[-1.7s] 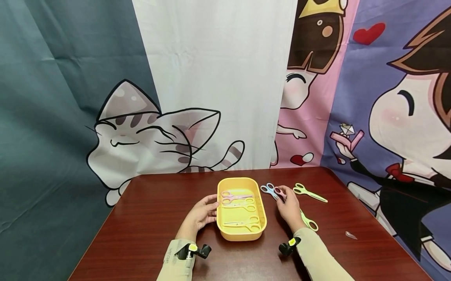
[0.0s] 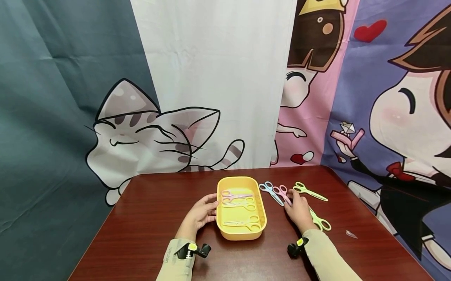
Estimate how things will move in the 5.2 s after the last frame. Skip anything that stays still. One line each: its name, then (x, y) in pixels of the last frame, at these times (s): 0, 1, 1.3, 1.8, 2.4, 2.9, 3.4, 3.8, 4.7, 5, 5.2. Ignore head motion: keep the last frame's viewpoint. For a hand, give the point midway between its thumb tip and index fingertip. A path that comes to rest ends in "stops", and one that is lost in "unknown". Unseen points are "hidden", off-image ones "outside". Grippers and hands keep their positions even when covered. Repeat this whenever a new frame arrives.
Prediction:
pink scissors: (284, 196) (278, 186) (270, 183) (248, 187) (235, 204) (235, 211) stops
right hand: (288, 198) (283, 188) (274, 184) (252, 187) (235, 201) (237, 210) stops

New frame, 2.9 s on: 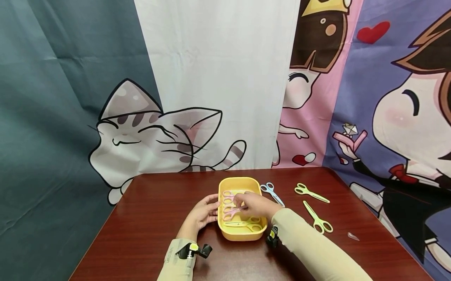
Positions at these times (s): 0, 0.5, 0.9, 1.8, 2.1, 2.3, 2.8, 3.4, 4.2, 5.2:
right hand: (238, 211) (238, 213) (240, 214) (238, 212) (239, 214) (238, 212) (244, 197) (255, 183) (276, 176) (276, 200)

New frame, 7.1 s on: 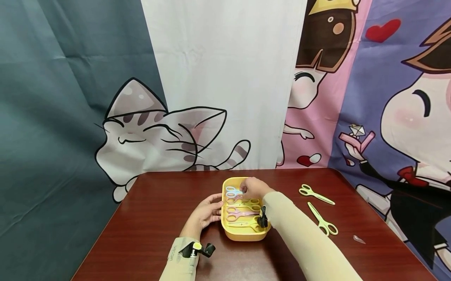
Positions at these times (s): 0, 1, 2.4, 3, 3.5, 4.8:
right hand: (241, 197) (244, 200) (243, 194) (246, 200) (247, 201) (262, 184)

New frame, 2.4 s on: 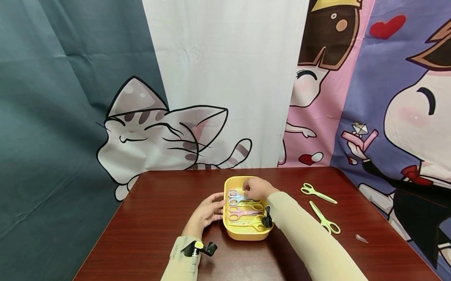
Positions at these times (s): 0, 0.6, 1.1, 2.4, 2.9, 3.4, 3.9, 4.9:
right hand: (244, 193) (248, 199) (248, 200) (263, 183) (298, 180) (320, 184) (318, 189) (316, 203)

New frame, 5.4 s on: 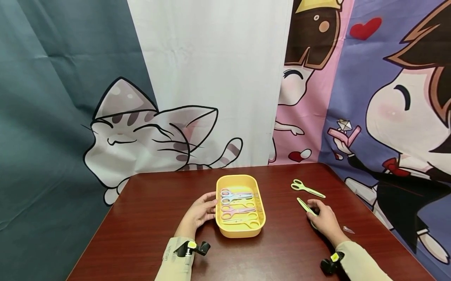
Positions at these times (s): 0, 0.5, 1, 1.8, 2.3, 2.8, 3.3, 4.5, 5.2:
light green scissors: (311, 212) (307, 209) (299, 197) (272, 188) (253, 186) (243, 189) (238, 197) (239, 206) (239, 205)
right hand: (308, 209) (306, 206) (299, 195) (270, 185) (252, 184) (239, 188) (233, 194) (234, 207) (234, 207)

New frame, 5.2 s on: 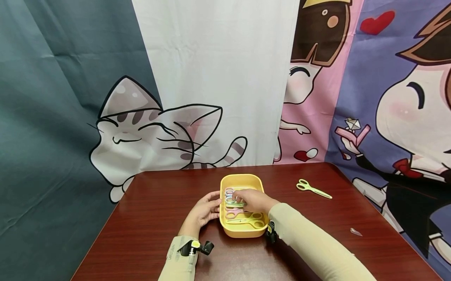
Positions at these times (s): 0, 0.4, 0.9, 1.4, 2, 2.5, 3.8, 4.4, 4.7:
light green scissors: (312, 189) (312, 189) (312, 189) (312, 189) (312, 189) (312, 189) (300, 186) (271, 176) (257, 178)
right hand: (238, 206) (237, 203) (241, 182) (254, 178) (285, 179) (309, 184) (299, 185) (269, 177) (255, 179)

